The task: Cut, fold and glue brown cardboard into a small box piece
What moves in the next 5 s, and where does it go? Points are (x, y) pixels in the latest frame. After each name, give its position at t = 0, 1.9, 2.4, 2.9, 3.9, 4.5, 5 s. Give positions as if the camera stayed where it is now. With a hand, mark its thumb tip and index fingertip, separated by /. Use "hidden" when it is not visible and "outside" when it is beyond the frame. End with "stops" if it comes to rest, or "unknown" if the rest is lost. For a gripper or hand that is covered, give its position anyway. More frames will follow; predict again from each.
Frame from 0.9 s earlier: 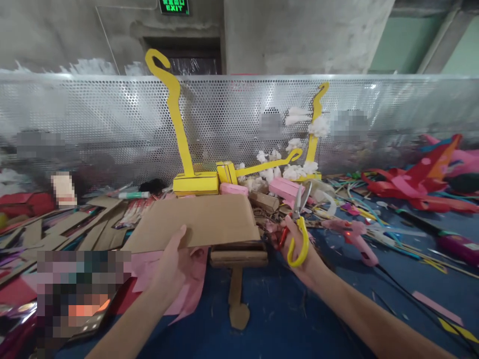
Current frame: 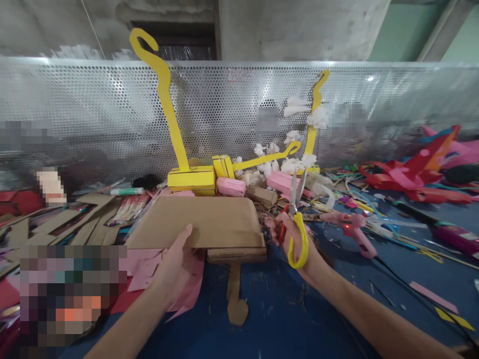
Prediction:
brown cardboard sheet: (198, 221) hidden (191, 156) (213, 158) (215, 158) (213, 160) (214, 162)
scissors with yellow and red handles: (293, 215) (210, 284) (230, 233) (253, 214) (256, 210) stops
right hand: (283, 212)/(277, 222) (205, 285)/(203, 316) (211, 248)/(222, 248) (234, 221)/(243, 229) (243, 212)/(243, 225) (248, 209)/(246, 231) (249, 211)/(246, 232)

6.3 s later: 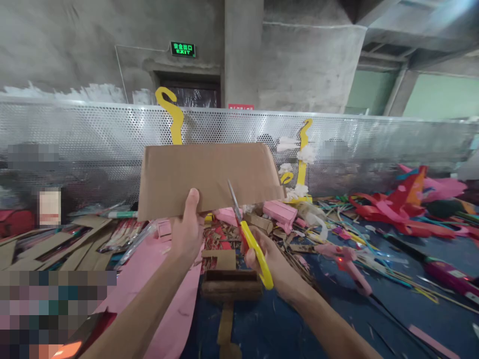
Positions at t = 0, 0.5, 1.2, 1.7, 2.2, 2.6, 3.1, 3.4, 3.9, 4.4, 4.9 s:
brown cardboard sheet: (210, 178) (175, 163) (243, 217) (237, 215) (216, 205) (186, 192) (185, 187) (162, 200) (155, 219) (142, 220) (147, 220)
scissors with yellow and red handles: (242, 223) (268, 214) (294, 223) (289, 227) (291, 230) (241, 265) (232, 277) (235, 269) stops
left hand: (202, 190)/(187, 180) (152, 174)/(146, 180) unknown
right hand: (235, 254)/(240, 240) (272, 227)/(260, 226) (270, 231)/(271, 221) (266, 235)/(266, 221) (269, 236)/(277, 228) (249, 277)/(239, 294) (236, 291)/(238, 306) (238, 282)/(239, 297) (227, 283)/(226, 283) (224, 284)/(228, 281) (228, 282)/(231, 285)

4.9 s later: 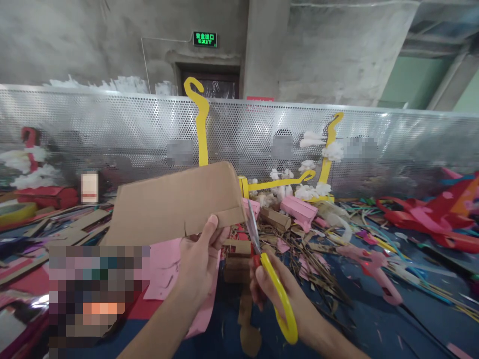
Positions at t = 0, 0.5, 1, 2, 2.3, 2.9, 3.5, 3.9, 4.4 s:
brown cardboard sheet: (180, 203) (197, 187) (226, 202) (240, 182) (244, 179) (239, 181) (243, 185) (238, 185) (240, 191)
scissors with yellow and red handles: (260, 255) (260, 259) (252, 269) (253, 269) (252, 265) (253, 263) (254, 268) (252, 275) (251, 274)
left hand: (219, 218)/(209, 211) (212, 213)/(210, 213) (221, 226)/(222, 227) (241, 234)/(236, 245) (242, 232)/(241, 240) (242, 231)/(241, 236) (232, 224)/(231, 238) (227, 219)/(228, 227) (229, 220)/(229, 226)
right hand: (256, 269)/(254, 273) (262, 270)/(257, 284) (255, 275)/(250, 297) (239, 285)/(253, 283) (243, 286)/(248, 285) (240, 285)/(252, 290) (238, 303)/(251, 290) (237, 308)/(242, 276) (246, 293)/(245, 286)

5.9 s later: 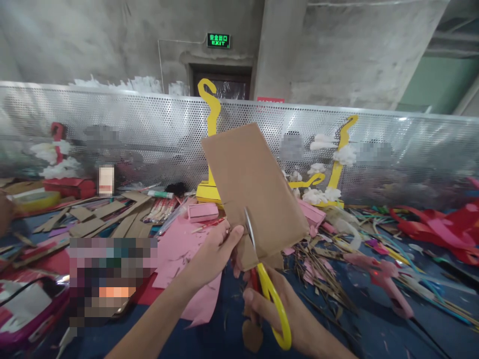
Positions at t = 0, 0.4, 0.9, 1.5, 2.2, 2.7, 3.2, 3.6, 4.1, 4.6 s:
brown cardboard sheet: (254, 194) (251, 191) (235, 200) (250, 192) (247, 191) (256, 193) (232, 183) (237, 189) (235, 186) (234, 183)
scissors with yellow and red handles: (258, 263) (258, 265) (253, 275) (263, 273) (260, 276) (261, 281) (256, 284) (251, 288) (253, 284) (253, 282)
left hand: (246, 226)/(243, 240) (244, 226)/(241, 245) (205, 167)/(207, 169) (229, 156)/(225, 153) (228, 154)/(225, 151) (233, 155)/(230, 152) (205, 144)/(203, 145) (211, 147)/(210, 145) (214, 147)/(211, 144) (215, 145)/(210, 140)
right hand: (244, 290)/(246, 285) (241, 302)/(247, 285) (244, 306)/(250, 297) (243, 300)/(250, 294) (235, 316)/(246, 295) (236, 315)/(244, 282) unknown

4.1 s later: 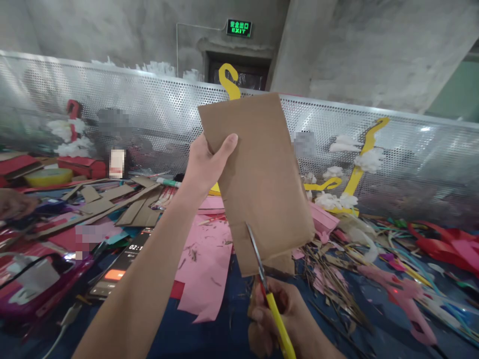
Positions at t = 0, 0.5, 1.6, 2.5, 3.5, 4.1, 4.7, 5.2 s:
brown cardboard sheet: (257, 182) (257, 178) (262, 189) (261, 193) (249, 182) (255, 177) (253, 176) (245, 171)
scissors with yellow and red handles: (266, 287) (267, 286) (273, 282) hidden (264, 265) (264, 272) (269, 272) (283, 259)
left hand: (240, 135)/(234, 132) (243, 133)/(235, 128) (249, 145)/(244, 140) (243, 147)/(240, 146) (235, 141)/(229, 137) (243, 138)/(237, 133) (241, 135)/(235, 130) (220, 132)/(213, 131)
right hand: (251, 314)/(261, 306) (251, 313)/(258, 299) (261, 292)/(258, 295) unknown

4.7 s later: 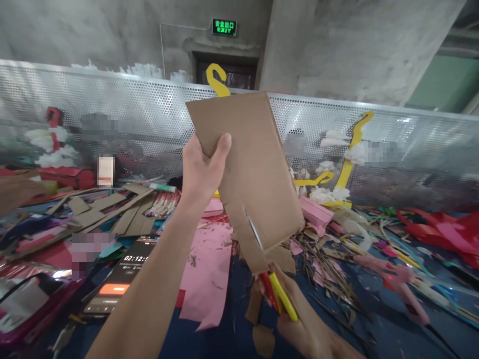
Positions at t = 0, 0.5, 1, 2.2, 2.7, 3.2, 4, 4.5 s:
brown cardboard sheet: (247, 177) (239, 171) (214, 159) (245, 217) (244, 219) (238, 212) (233, 209) (233, 209)
scissors with yellow and red handles: (269, 271) (282, 257) (299, 305) stops
left hand: (232, 136)/(226, 131) (211, 133)/(204, 133) (173, 154)/(166, 153) (260, 244)/(245, 228) (263, 245)/(262, 241) unknown
right hand: (285, 329)/(256, 281) (302, 305)/(275, 250) (308, 325)/(313, 278) (284, 264)/(273, 254) (284, 259)/(274, 248) (284, 254)/(276, 250) (270, 243)/(266, 244) (262, 248)/(260, 251)

